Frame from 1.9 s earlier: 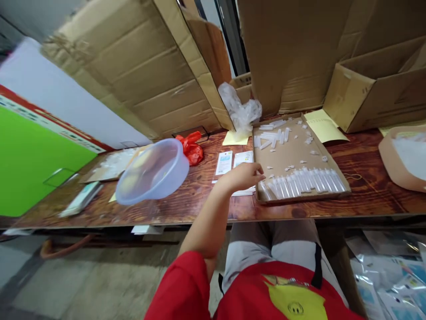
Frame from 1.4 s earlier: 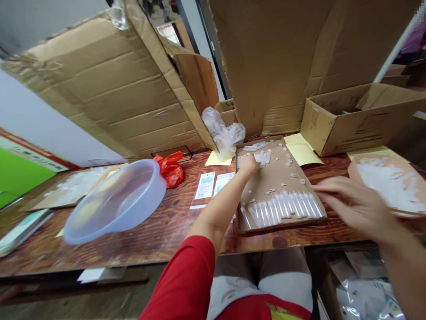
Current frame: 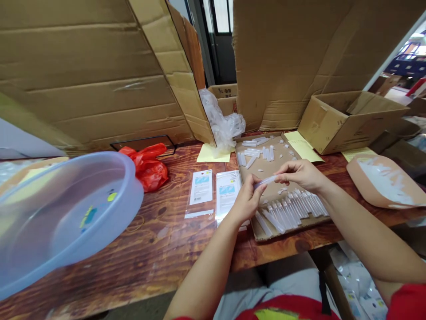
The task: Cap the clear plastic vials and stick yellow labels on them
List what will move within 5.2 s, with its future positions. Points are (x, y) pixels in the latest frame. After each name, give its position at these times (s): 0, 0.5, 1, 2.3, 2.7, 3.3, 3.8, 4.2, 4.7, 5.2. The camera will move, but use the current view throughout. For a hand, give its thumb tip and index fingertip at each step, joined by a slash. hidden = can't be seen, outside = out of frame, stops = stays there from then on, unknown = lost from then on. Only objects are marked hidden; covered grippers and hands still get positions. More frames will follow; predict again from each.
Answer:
clear plastic vial: (266, 181) (271, 179) (257, 183) (272, 187) (275, 188) (297, 179) (298, 177) stops
clear plastic vial: hidden hidden hidden hidden hidden (250, 166) (262, 164) (272, 162) (273, 176) (272, 181)
small clear vial cap: hidden hidden (293, 172) (281, 186) (283, 189) hidden hidden hidden hidden hidden
left hand: (265, 185)/(260, 186) (264, 184)/(261, 186) (260, 182)/(256, 185) (280, 191)/(268, 191) (278, 192)/(271, 193) (251, 182)/(253, 183) (255, 166)/(255, 162) (271, 171)/(269, 167) (274, 174)/(277, 172) (283, 181)/(278, 180)
right hand: (275, 180)/(277, 178) (279, 174)/(280, 172) (289, 175)/(288, 170) (277, 186)/(283, 187) (274, 184)/(284, 190) (302, 170)/(305, 173) (283, 189)/(281, 189) (290, 167)/(291, 165) (291, 186)/(290, 184) (291, 180)/(292, 181)

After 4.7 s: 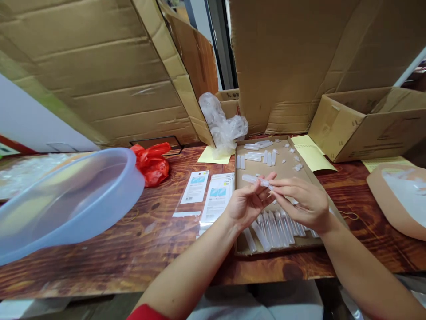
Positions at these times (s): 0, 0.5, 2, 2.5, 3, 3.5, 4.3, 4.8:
clear plastic vial: (254, 180) (251, 187) (265, 188) (263, 186) (265, 190) (274, 193) (301, 188) (301, 188)
small clear vial cap: hidden hidden (316, 186) (279, 181) (276, 188) (286, 190) hidden hidden
left hand: (262, 180)/(264, 177) (266, 188)/(263, 187) (268, 187)/(266, 192) (262, 185)/(254, 190) (263, 186)/(256, 192) (268, 186)/(259, 194) (255, 176)/(261, 177) (258, 175)/(260, 177)
right hand: (277, 195)/(271, 192) (276, 188)/(277, 188) (321, 189)/(316, 192) (281, 187)/(284, 183) (270, 183)/(278, 195) (275, 191)/(281, 197) (295, 164)/(290, 166) (267, 155)/(273, 156)

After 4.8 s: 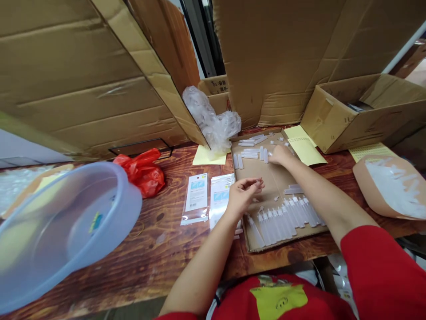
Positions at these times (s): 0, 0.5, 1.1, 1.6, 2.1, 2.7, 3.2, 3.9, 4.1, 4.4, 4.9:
clear plastic vial: (270, 156) (264, 200) (251, 193) (250, 189) (249, 189) (258, 197) (265, 200) (270, 204) (282, 199) (292, 182) (290, 177)
small clear vial cap: hidden (290, 167) (290, 167) (288, 162) (281, 169) (260, 192) (270, 195) (279, 199) hidden hidden hidden
left hand: (261, 182)/(261, 181) (255, 200)/(253, 196) (253, 191)/(262, 186) (253, 191)/(249, 192) (253, 188)/(251, 187) (256, 200)/(249, 200) (263, 204)/(256, 205) (272, 206)/(262, 207) (279, 208)/(271, 212) (269, 157)/(269, 154) (266, 167)/(263, 166)
right hand: (264, 154)/(269, 155) (277, 206)/(266, 200) (258, 202)/(257, 207) (287, 165)/(284, 164) (282, 161)/(283, 162) (265, 192)/(261, 189) (267, 200)/(272, 199) (270, 204)/(278, 206) (277, 194)/(288, 206) (297, 175)/(304, 179) (278, 160)/(276, 162)

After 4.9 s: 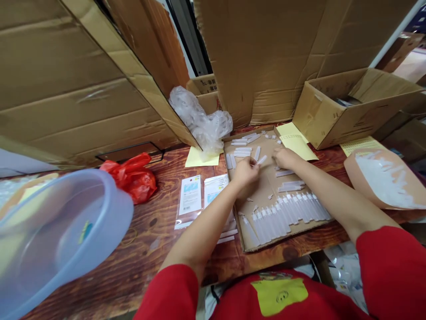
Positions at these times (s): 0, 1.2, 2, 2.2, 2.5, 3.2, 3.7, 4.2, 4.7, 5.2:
clear plastic vial: (261, 161) (244, 194) (231, 186) (234, 188) (237, 190) (237, 194) (244, 193) (248, 194) (282, 176) (280, 176)
clear plastic vial: hidden (280, 157) (280, 157) (280, 157) (280, 157) (280, 157) (280, 157) (280, 157) (280, 157) (272, 152)
small clear vial cap: hidden hidden (271, 167) (256, 179) (245, 185) (248, 190) (255, 191) hidden hidden hidden
left hand: (259, 166)/(256, 165) (245, 194)/(244, 195) (234, 184)/(234, 186) (236, 187)/(237, 188) (236, 190)/(237, 192) (236, 193)/(234, 195) (242, 193)/(239, 197) (253, 195)/(246, 197) (269, 195)/(268, 191) (263, 188)/(263, 188)
right hand: (270, 158)/(269, 160) (250, 190)/(255, 189) (270, 169)/(270, 166) (254, 180)/(257, 168) (244, 190)/(249, 185) (242, 193)/(246, 182) (245, 183)/(260, 194) (250, 182)/(264, 196) (290, 169)/(293, 172) (272, 156)/(274, 154)

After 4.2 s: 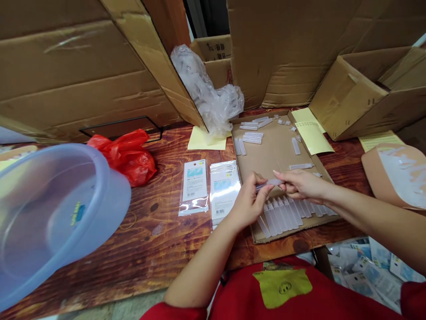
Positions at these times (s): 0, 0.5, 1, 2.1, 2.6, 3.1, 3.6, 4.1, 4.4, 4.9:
clear plastic vial: (270, 184) (298, 166) (296, 166) (296, 166) (296, 166) hidden hidden hidden hidden hidden
clear plastic vial: (296, 146) (296, 146) (287, 139) (272, 182) (235, 164) (253, 170) (262, 178) (264, 176) (264, 183) (293, 178)
small clear vial cap: hidden hidden hidden (303, 137) (297, 134) (270, 156) (272, 172) (274, 169) hidden hidden
left hand: (274, 185)/(264, 187) (283, 185)/(283, 181) (280, 178)/(279, 178) (261, 173)/(257, 174) (233, 160)/(240, 160) (258, 171)/(250, 175) (268, 181)/(258, 181) (268, 180)/(257, 181) (271, 184)/(264, 186) (257, 191)/(261, 185)
right hand: (272, 172)/(284, 188) (307, 159)/(309, 163) (287, 143)/(289, 141) (272, 185)/(271, 184) (294, 134)/(297, 135) (272, 157)/(267, 154) (264, 171)/(274, 180) (264, 174)/(273, 179) (266, 177)/(276, 184) (277, 159)/(288, 160)

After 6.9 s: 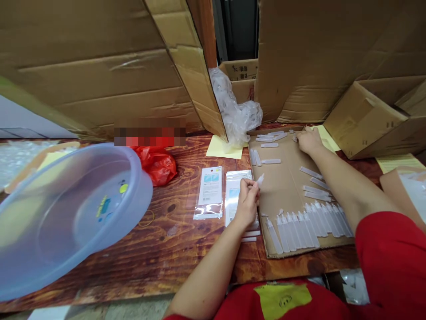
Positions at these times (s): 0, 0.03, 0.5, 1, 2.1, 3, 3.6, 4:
clear plastic vial: (258, 184) (258, 183) (261, 180) (263, 190) (302, 181) (312, 183) (326, 186) (326, 186)
clear plastic vial: (271, 161) (271, 161) (271, 161) (271, 161) (280, 169) (276, 183) (278, 192) (265, 193)
small clear vial cap: (296, 139) (296, 140) (268, 173) (272, 185) hidden hidden hidden hidden
left hand: (258, 181)/(256, 186) (258, 181)/(255, 186) (263, 181)/(257, 186) (269, 191)/(261, 191) (279, 175)/(280, 174) (267, 185)/(265, 181) (270, 192)/(263, 193) (265, 191)/(256, 194)
right hand: (297, 138)/(295, 139) (296, 138)/(294, 138) (271, 177)/(267, 172) (269, 179)/(275, 191) (304, 172)/(310, 181) (294, 175)/(291, 167) (285, 189)/(285, 185) (282, 185)/(282, 189)

